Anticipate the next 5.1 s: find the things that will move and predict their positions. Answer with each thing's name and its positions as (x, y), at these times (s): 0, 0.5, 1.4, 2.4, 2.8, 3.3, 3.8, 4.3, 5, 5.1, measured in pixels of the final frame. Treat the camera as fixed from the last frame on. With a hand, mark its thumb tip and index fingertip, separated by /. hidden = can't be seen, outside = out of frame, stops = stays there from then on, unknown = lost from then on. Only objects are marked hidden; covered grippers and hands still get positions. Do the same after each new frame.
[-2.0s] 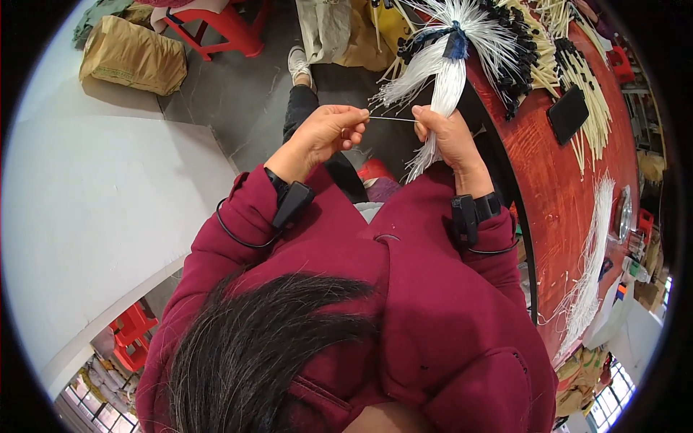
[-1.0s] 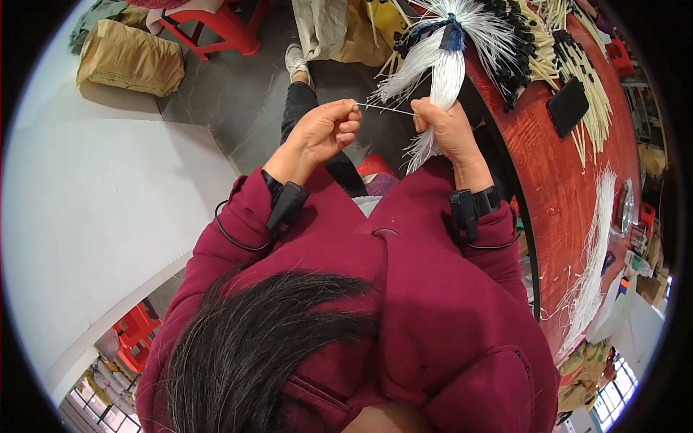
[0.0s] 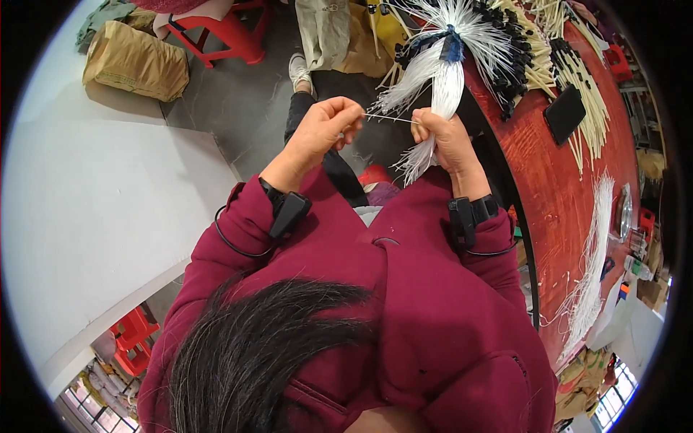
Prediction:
left hand: (354, 101)/(361, 114) (341, 107)/(340, 115) (405, 139)/(404, 142) (394, 120)/(394, 116) (399, 122)/(395, 124) (386, 110)/(383, 112) (390, 117)/(389, 125) (386, 121)/(385, 130) (381, 132)/(382, 138) (379, 128)/(379, 133)
right hand: (417, 112)/(423, 129) (415, 106)/(408, 121) (416, 102)/(398, 111) (410, 106)/(410, 128) unknown

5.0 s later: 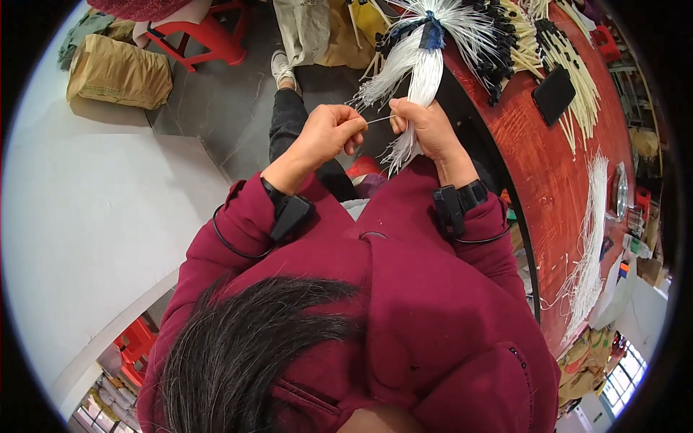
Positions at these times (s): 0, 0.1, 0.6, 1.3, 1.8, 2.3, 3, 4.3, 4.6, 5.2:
left hand: (366, 124)/(367, 130) (363, 121)/(363, 125) (387, 128)/(385, 123) (384, 106)/(387, 110) (377, 109)/(376, 101) (382, 111)/(377, 113) (364, 97)/(361, 104) (363, 118)/(366, 127) (364, 127)/(366, 134) (399, 136)/(390, 138)
right hand: (394, 100)/(403, 119) (393, 100)/(401, 120) (394, 90)/(376, 101) (395, 91)/(386, 101) (391, 98)/(389, 117) (391, 99)/(391, 118) (393, 98)/(397, 119) (394, 102)/(405, 120) (394, 102)/(404, 120) (400, 90)/(377, 97)

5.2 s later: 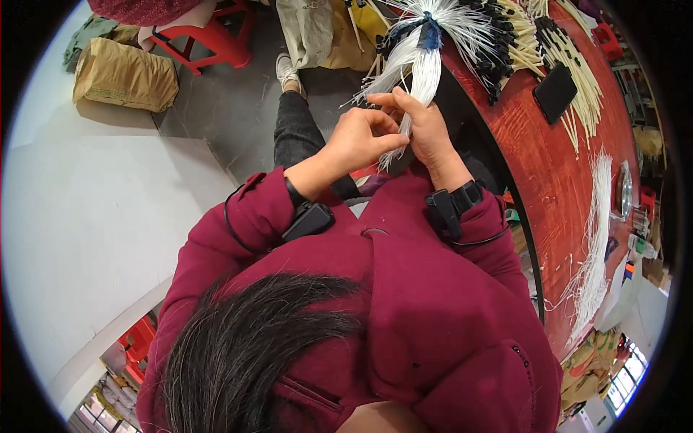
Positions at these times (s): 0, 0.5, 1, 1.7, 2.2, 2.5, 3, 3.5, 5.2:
left hand: (400, 135)/(391, 137) (395, 129)/(393, 133) (387, 142)/(385, 142) (376, 116)/(377, 112) (376, 122)/(376, 118) (384, 119)/(379, 116) (384, 122)/(378, 121) (383, 116)/(380, 118) (358, 112)/(366, 121)
right hand: (399, 90)/(378, 98) (399, 90)/(377, 100) (400, 92)/(386, 104) (393, 98)/(396, 118) unknown

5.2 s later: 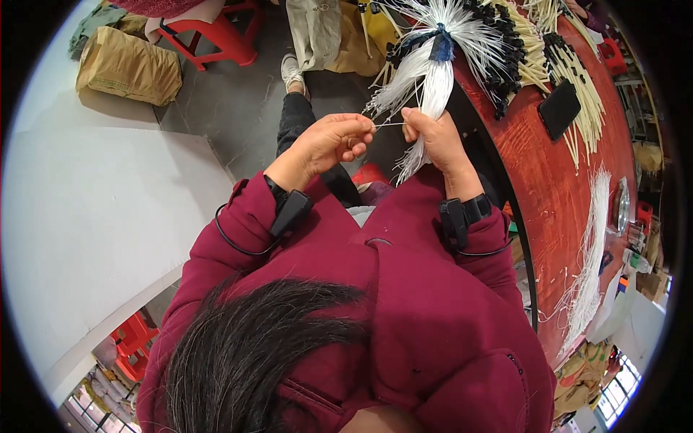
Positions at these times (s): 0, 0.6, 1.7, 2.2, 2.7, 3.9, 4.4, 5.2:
left hand: (367, 119)/(374, 128) (376, 121)/(379, 118) (389, 119)/(386, 118) (386, 114)/(386, 117) (395, 115)/(398, 114) (395, 116)/(395, 116) (381, 125)/(377, 126) (375, 103)/(379, 110)

